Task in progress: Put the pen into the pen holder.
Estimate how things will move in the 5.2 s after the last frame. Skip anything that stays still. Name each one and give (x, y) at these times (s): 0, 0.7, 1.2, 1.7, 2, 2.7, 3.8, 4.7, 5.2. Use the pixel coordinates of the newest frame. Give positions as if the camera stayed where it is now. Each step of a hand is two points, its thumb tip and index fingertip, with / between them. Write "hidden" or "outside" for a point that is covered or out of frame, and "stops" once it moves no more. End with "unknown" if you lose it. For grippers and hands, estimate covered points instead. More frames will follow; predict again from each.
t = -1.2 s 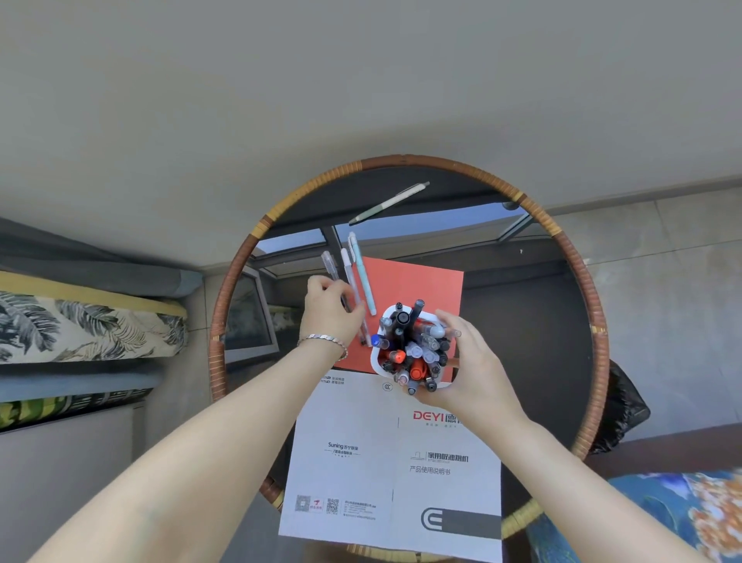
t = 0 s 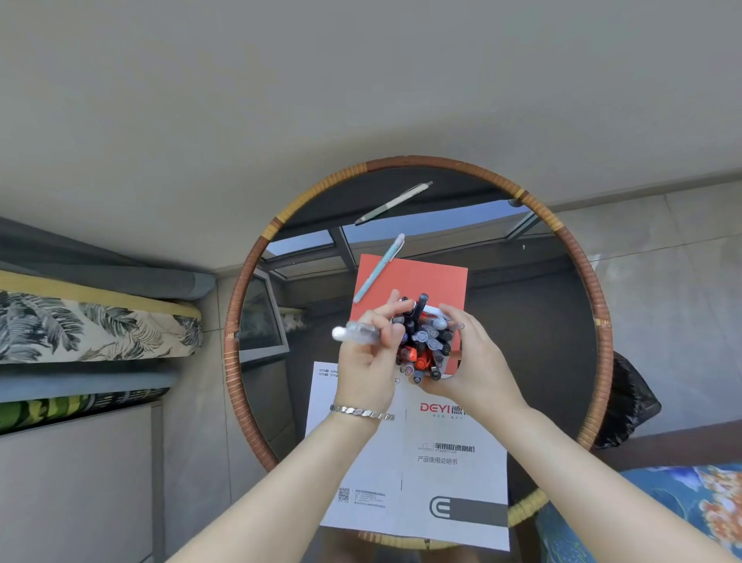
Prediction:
white pen holder full of pens: (424, 340) (425, 340) (416, 339) (445, 291) (453, 280) (425, 366) (425, 366) (435, 370) (430, 358)
light blue pen: (379, 268) (379, 268) (386, 260) (393, 180) (402, 191) (363, 354) (334, 358) (503, 441) (469, 407)
white and pale green pen: (394, 202) (394, 202) (394, 202) (409, 192) (413, 189) (387, 343) hidden hidden hidden
left hand: (400, 322)/(412, 339) (415, 360)/(411, 300) (377, 276)/(367, 262) (385, 203)/(378, 188) (391, 212)/(381, 213) (387, 367)/(403, 363) (360, 359)/(373, 360) (463, 427)/(468, 356) (436, 380)/(438, 337)
right hand: (414, 381)/(434, 304) (413, 380)/(434, 304) (411, 379)/(429, 307) (434, 332)/(454, 256) (442, 317)/(473, 242) (407, 431)/(461, 319) (433, 363)/(430, 352) (497, 408)/(483, 406) (450, 390)/(449, 385)

